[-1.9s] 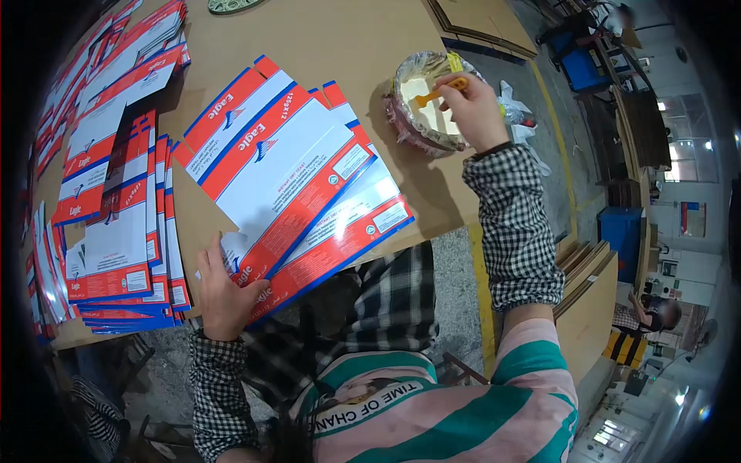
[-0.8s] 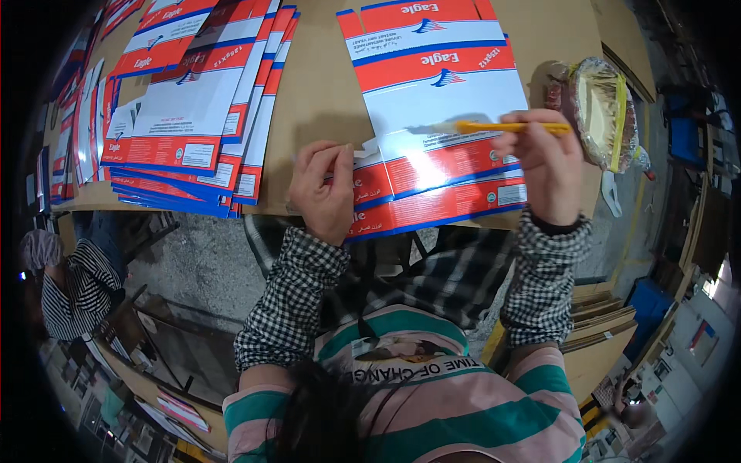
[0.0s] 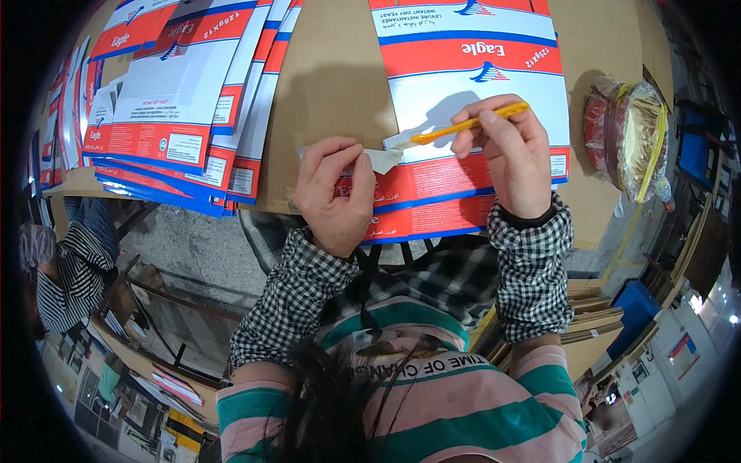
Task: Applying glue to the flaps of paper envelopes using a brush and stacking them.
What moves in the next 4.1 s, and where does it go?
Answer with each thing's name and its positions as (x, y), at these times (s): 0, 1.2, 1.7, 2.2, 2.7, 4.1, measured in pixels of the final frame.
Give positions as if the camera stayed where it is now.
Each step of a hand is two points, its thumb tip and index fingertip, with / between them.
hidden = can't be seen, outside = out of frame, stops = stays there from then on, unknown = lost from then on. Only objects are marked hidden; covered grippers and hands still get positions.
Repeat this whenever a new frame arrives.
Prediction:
yellow glue brush: (460, 126) (467, 143) (456, 128) (460, 127) stops
right hand: (492, 111)/(477, 110) (496, 131)/(483, 126) (481, 117)/(468, 114) (486, 116)/(474, 111) (484, 114)/(474, 111) (489, 119)/(476, 116)

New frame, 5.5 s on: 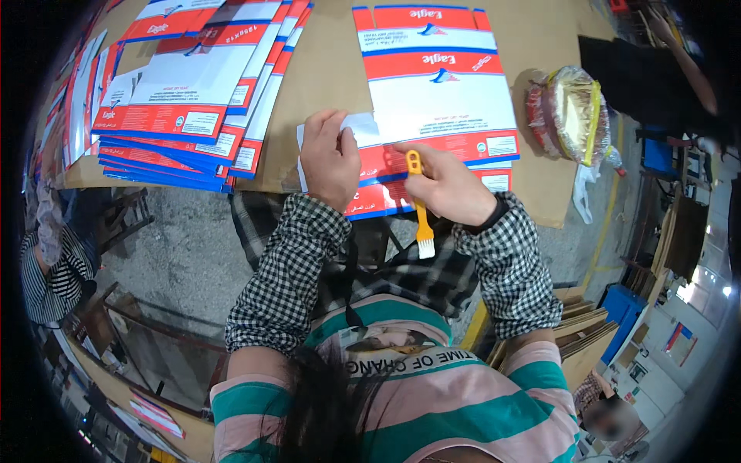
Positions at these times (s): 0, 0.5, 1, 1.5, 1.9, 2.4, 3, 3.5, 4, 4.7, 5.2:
yellow glue brush: (419, 204) (478, 239) (490, 235) (517, 243) (522, 229) (516, 215) (511, 208) (497, 198) (518, 224) (525, 246) (421, 266)
red, white and blue Eagle carton sheet: (438, 98) (430, 105) (416, 85) (353, 45) (206, 93) (186, 130) (200, 66) (193, 63) stops
red, white and blue Eagle carton sheet: (176, 14) (176, 14) (176, 14) (176, 14) (176, 14) (176, 14) (176, 14) (176, 14) outside (394, 110) (430, 168)
left hand: (346, 130)/(344, 112) (336, 147)/(316, 127) (318, 161)/(291, 153) (181, 128)/(174, 117) (106, 180)/(106, 172) (88, 195)/(90, 186) (107, 108)/(107, 102) (124, 75)/(112, 74) outside (268, 18)/(253, 1) (439, 75)/(427, 59)
right hand: (408, 183)/(396, 154) (501, 213)/(492, 199) (518, 218)/(513, 198) (547, 231)/(544, 209) (559, 212)/(550, 189) (552, 195)/(544, 171) (546, 184)/(538, 160) (538, 174)/(528, 155) (554, 207)/(547, 185) (560, 233)/(557, 208) (426, 251)/(421, 178)

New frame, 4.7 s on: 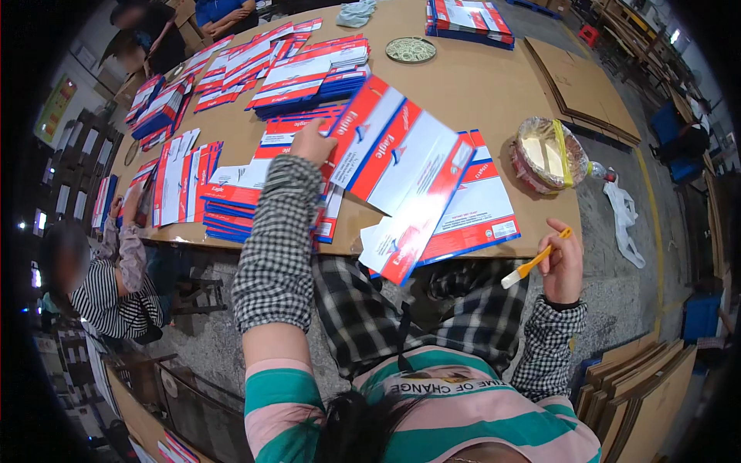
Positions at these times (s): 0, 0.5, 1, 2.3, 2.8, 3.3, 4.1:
yellow glue brush: (536, 259) (446, 277) (515, 260) (512, 258) (513, 244) (577, 163) (546, 142)
red, white and blue Eagle carton sheet: (405, 174) (405, 173) (416, 177) (444, 197) (454, 192) (451, 196) (452, 198)
left hand: (333, 139)/(322, 127) (421, 149)/(427, 149) (398, 277)/(383, 226) (389, 242)/(380, 219) (390, 219)/(387, 207) (384, 210)/(383, 219) (378, 216)/(378, 221)
right hand: (558, 236)/(551, 221) (446, 261)/(434, 216) (533, 233)/(523, 215) (529, 232)/(521, 214) (535, 221)/(529, 208) (598, 160)/(589, 158) (550, 132)/(549, 138)

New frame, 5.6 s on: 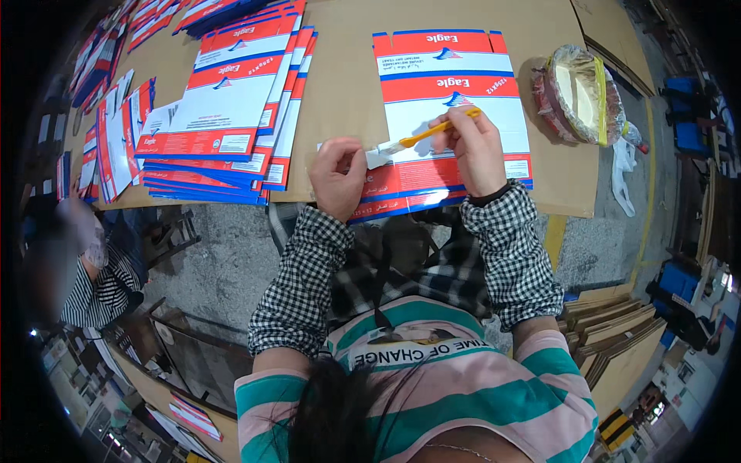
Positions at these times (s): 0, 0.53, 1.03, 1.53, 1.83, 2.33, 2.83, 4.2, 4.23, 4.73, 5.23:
right hand: (459, 109)/(448, 116) (447, 109)/(439, 118) (448, 115)/(438, 123) (442, 124)/(435, 132) (441, 128)/(433, 136) (450, 120)/(440, 127) (452, 114)/(441, 122) (447, 121)/(438, 129) (447, 119)/(438, 128) (444, 120)/(436, 128) (453, 116)/(443, 124)

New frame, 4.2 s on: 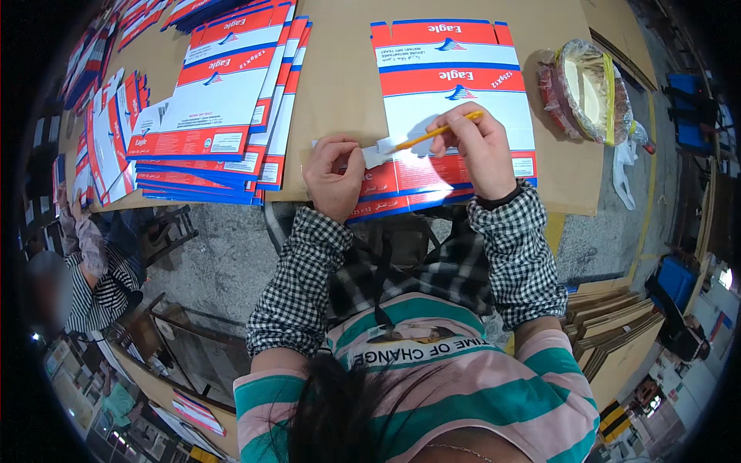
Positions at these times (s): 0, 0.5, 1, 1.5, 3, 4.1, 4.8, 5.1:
yellow glue brush: (431, 135) (429, 138) (432, 133) (431, 124) (656, 203) (591, 108) (565, 85) (560, 88)
red, white and blue Eagle carton sheet: (215, 93) (215, 93) (215, 93) (215, 93) (410, 33) (215, 102) (211, 84) (211, 88)
red, white and blue Eagle carton sheet: (455, 110) (454, 110) (458, 112) (457, 112) (414, 47) (192, 111) (201, 87) (206, 88)
left hand: (358, 150)/(356, 147) (359, 151)/(357, 148) (359, 150)/(357, 147) (359, 144)/(356, 142) (311, 114)/(312, 106) (140, 166)/(141, 152) (188, 110)/(169, 106) (192, 117)/(176, 113)
right hand: (450, 116)/(441, 124) (446, 117)/(438, 124) (456, 112)/(445, 119) (461, 103)/(447, 112) (684, 249)/(678, 228) (643, 133)/(615, 110) (616, 100)/(585, 83) (613, 99)/(588, 87)

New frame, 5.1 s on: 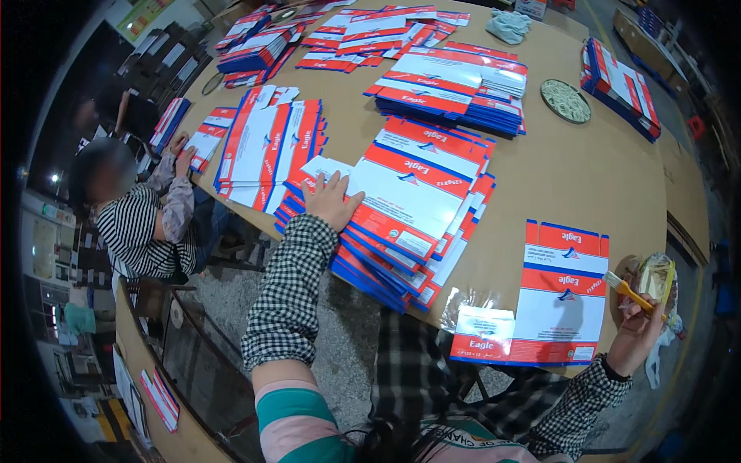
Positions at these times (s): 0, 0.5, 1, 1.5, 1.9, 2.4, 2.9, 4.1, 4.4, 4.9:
yellow glue brush: (634, 297) (645, 300) (648, 319) (662, 363) (651, 364) (649, 374) (634, 369) (654, 289) (659, 290) (663, 302)
red, white and blue Eagle carton sheet: (438, 76) (441, 76) (447, 84) (470, 257) (483, 277) (534, 284) (549, 289) (537, 277) (539, 276) (554, 282)
left hand: (361, 195)/(342, 177) (447, 126)/(447, 95) (442, 104)/(443, 95) (382, 226)/(388, 198) (377, 316)/(346, 299) (443, 312)/(444, 298) (470, 330)/(481, 278) (472, 299)/(468, 285) (472, 299)/(468, 286) (486, 299)/(483, 281)
right hand: (662, 307)/(651, 298) (664, 306)/(654, 299) (670, 335)/(662, 324) (676, 386)/(673, 373) (669, 386)/(664, 372) (666, 396)/(662, 384) (659, 384)/(650, 374) (658, 279)/(652, 279) (665, 282)/(659, 281) (683, 303)/(676, 298)

